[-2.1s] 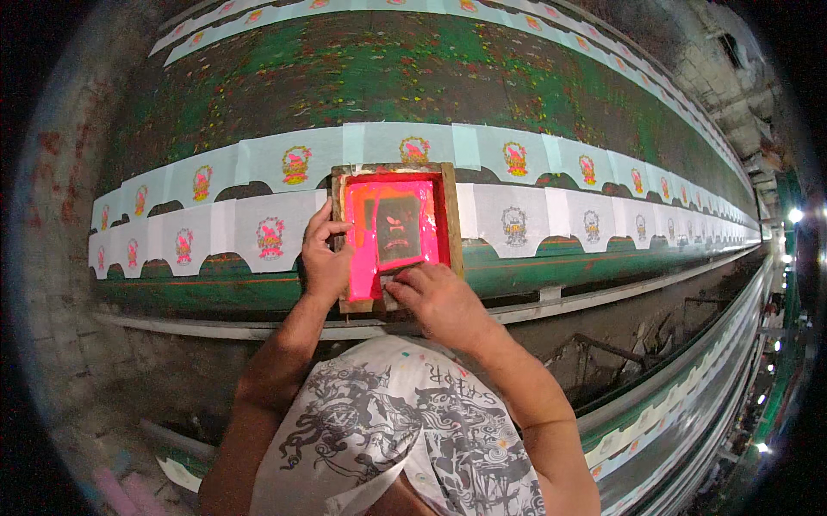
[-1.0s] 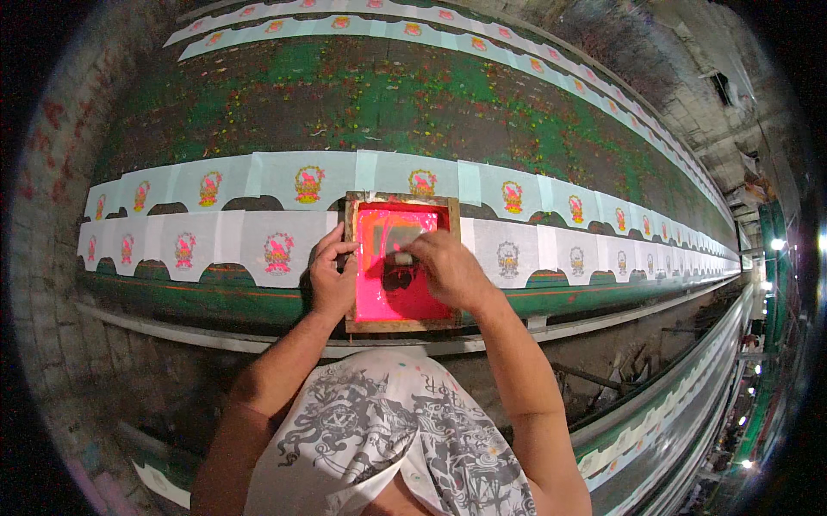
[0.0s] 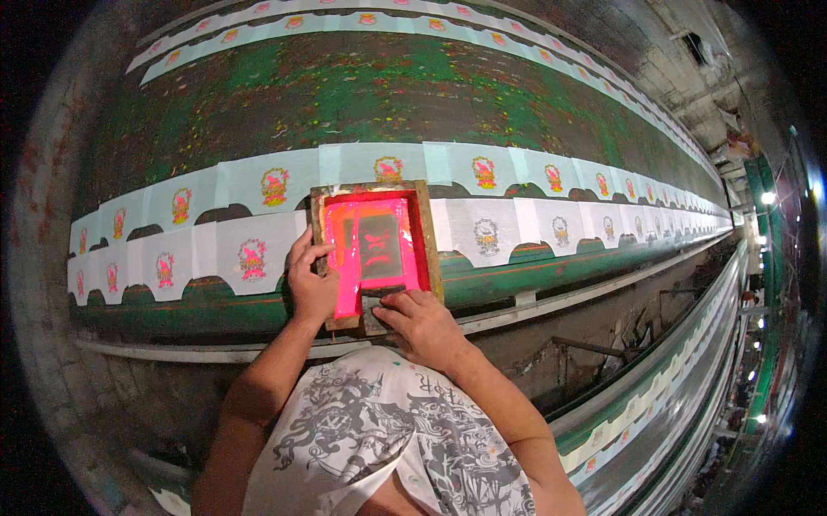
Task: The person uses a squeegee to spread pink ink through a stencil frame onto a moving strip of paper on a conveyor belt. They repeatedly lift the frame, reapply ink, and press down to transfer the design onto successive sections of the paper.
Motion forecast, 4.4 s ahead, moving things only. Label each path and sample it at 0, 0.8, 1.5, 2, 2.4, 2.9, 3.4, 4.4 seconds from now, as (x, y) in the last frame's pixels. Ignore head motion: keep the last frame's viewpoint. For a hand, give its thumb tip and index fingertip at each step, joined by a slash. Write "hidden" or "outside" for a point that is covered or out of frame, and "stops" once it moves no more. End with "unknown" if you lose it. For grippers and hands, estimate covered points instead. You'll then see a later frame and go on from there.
wooden screen-printing frame with pink ink: (377, 255) (478, 244) (467, 243) (475, 242) (477, 243) (477, 241) (478, 242) (551, 237)
small dark squeegee: (382, 311) (487, 293) (495, 291) (489, 222) (494, 273) (489, 220) (496, 288) (557, 279)
left hand: (329, 266)/(329, 248) (431, 250)/(432, 239) (429, 252)/(429, 243) (433, 250)/(434, 238) (434, 248)/(435, 236) (436, 245)/(433, 230) (439, 257)/(441, 238) (510, 250)/(516, 235)
right hand: (392, 334)/(381, 310) (524, 294)/(528, 276) (499, 309)/(491, 290) (501, 235)/(488, 214) (507, 286)/(493, 268) (501, 234)/(486, 213) (504, 304)/(491, 284) (583, 282)/(586, 267)

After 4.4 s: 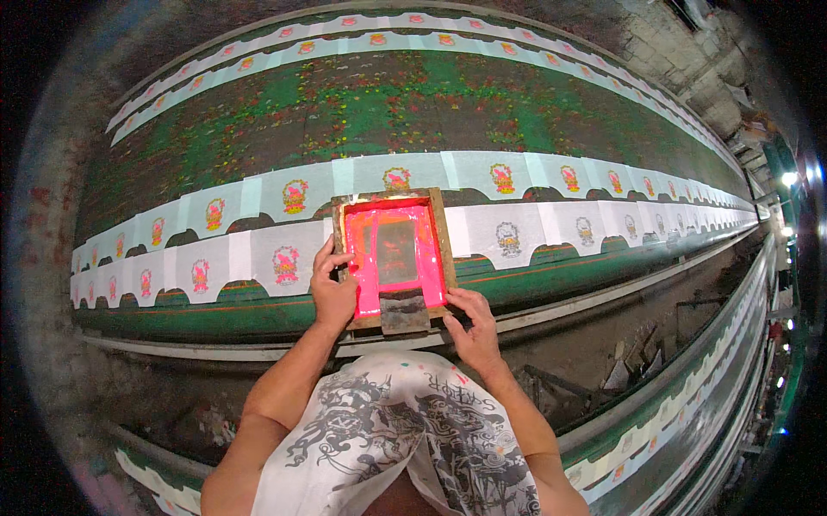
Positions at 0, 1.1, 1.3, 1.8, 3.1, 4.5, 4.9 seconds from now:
wooden screen-printing frame with pink ink: (394, 259) (400, 257) (400, 257) (401, 257) (402, 259) (492, 247) (497, 247)
small dark squeegee: (404, 312) (401, 251) (398, 216) (398, 282) (405, 310) (516, 293) (522, 269)
left hand: (350, 276)/(351, 259) (357, 278)/(357, 262) (359, 277)/(361, 263) (359, 277)/(361, 262) (360, 276)/(363, 262) (454, 263)/(455, 250) (459, 267)/(462, 252)
right hand: (445, 318)/(447, 297) (424, 262)/(402, 251) (414, 220)/(398, 207) (411, 301)/(395, 282) (415, 326)/(398, 306) (521, 316)/(518, 295) (535, 272)/(518, 261)

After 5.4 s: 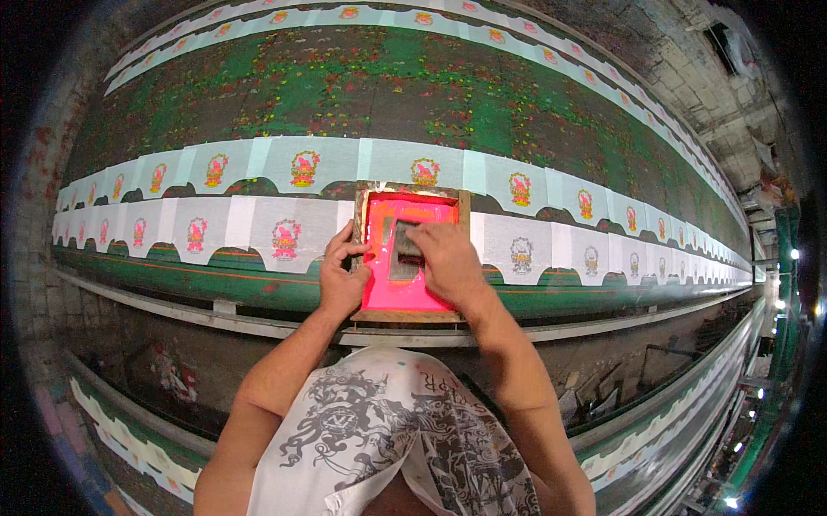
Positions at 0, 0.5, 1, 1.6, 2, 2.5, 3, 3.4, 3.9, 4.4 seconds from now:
wooden screen-printing frame with pink ink: (411, 253) (412, 252) (412, 252) (412, 254) (422, 255) (513, 259) (505, 259) (511, 259) stops
small dark squeegee: (413, 240) (414, 298) (417, 223) (411, 307) (421, 313) (511, 311) (518, 311) (526, 307) (525, 242) (523, 301)
left hand: (364, 265)/(367, 250) (361, 256)/(361, 234) (363, 272)/(363, 252) (365, 277)/(369, 255) (370, 276)/(376, 260) (461, 278)/(469, 264) (463, 279)/(468, 266) (468, 283)/(474, 269) stops
right hand: (425, 255)/(412, 235) (433, 303)/(413, 290) (433, 231)/(415, 214) (419, 319)/(406, 300) (453, 325)/(463, 300) (538, 320)/(549, 301) (518, 330)/(515, 310) (533, 314)/(522, 298) (531, 253)/(522, 236) (532, 309)/(518, 293)

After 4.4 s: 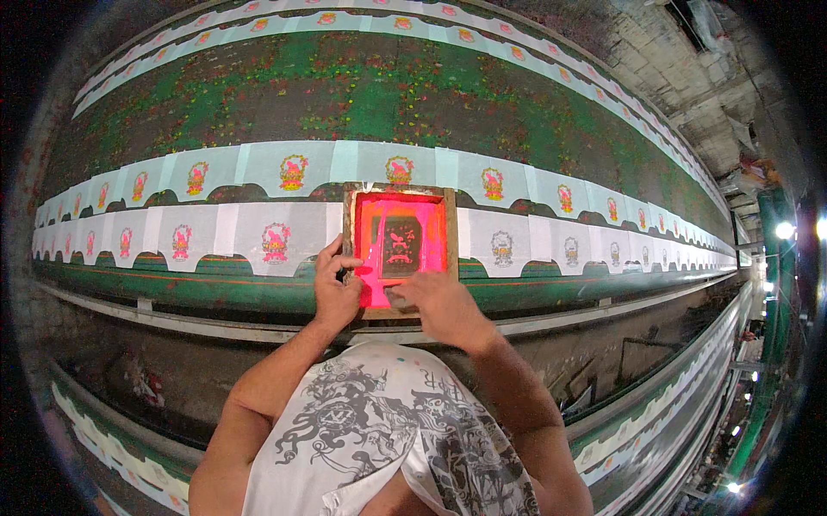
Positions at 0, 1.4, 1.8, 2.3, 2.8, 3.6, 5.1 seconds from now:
wooden screen-printing frame with pink ink: (401, 250) (403, 252) (484, 251) (484, 253) (490, 252) (495, 254) (511, 254)
small dark squeegee: (403, 297) (406, 307) (486, 302) (505, 303) (509, 292) (503, 278) (516, 306)
left hand: (355, 277)/(358, 264) (354, 275)/(359, 262) (437, 273)/(443, 260) (445, 275)/(448, 262) (450, 278)/(455, 264) (454, 272)/(456, 261) (470, 277)/(477, 263)
right hand: (416, 305)/(397, 287) (438, 312)/(446, 287) (515, 307)/(523, 288) (514, 325)/(516, 304) (518, 299)/(504, 286) (507, 290)/(498, 274) (544, 306)/(552, 287)

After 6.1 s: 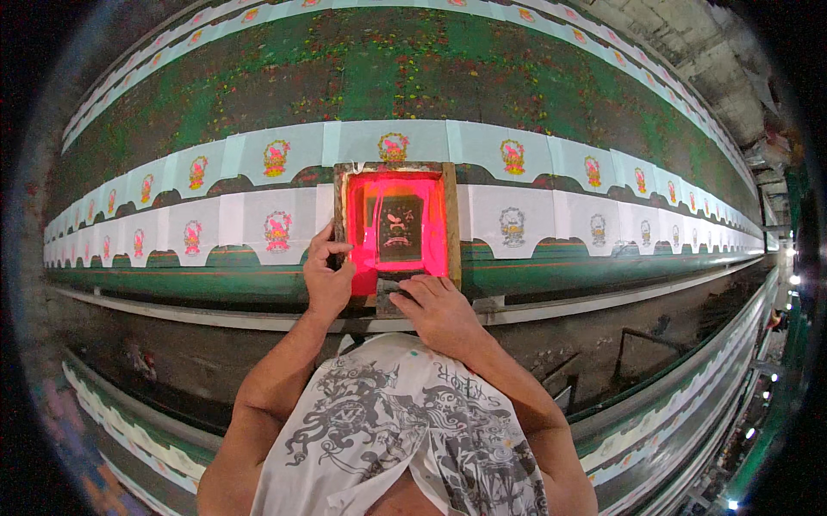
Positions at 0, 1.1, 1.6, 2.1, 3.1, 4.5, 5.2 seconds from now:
wooden screen-printing frame with pink ink: (397, 235) (403, 233) (403, 231) (402, 231) (492, 232) (499, 229) (506, 231)
small dark squeegee: (398, 295) (399, 262) (404, 205) (401, 255) (495, 287) (515, 247) (514, 261)
left hand: (349, 260)/(348, 249) (357, 264)/(358, 249) (358, 260)/(358, 247) (359, 262)/(360, 245) (440, 256)/(445, 242) (457, 256)/(459, 241) (462, 245)/(460, 229)
right hand: (408, 318)/(397, 296) (410, 281)/(394, 260) (424, 219)/(403, 198) (413, 273)/(394, 251) (531, 291)/(539, 271) (529, 256)/(513, 241) (521, 273)/(511, 255)

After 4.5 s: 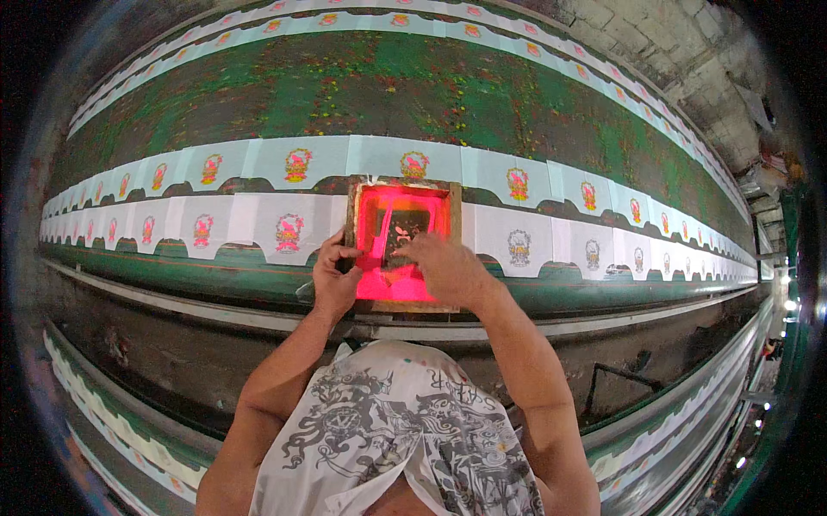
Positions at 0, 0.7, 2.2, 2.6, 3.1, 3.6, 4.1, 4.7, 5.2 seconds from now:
wooden screen-printing frame with pink ink: (403, 244) (408, 245) (409, 245) (481, 248) (508, 253) (502, 253) (502, 252) (509, 252) (510, 253)
small dark squeegee: (403, 259) (402, 274) (407, 301) (479, 300) (505, 300) (520, 303) (517, 301) (521, 261) (519, 258)
left hand: (358, 268)/(358, 253) (361, 257)/(359, 241) (359, 267)/(363, 249) (431, 266)/(438, 252) (457, 269)/(461, 258) (458, 272)/(462, 260) (458, 271)/(463, 262) (469, 275)/(471, 270) (469, 276)/(473, 270)
right hand: (419, 270)/(402, 253) (411, 288)/(398, 268) (444, 307)/(452, 285) (515, 305)/(524, 287) (547, 309)/(553, 293) (532, 322)/(536, 308) (526, 322)/(518, 303) (537, 271)/(520, 253) (525, 274)/(515, 255)

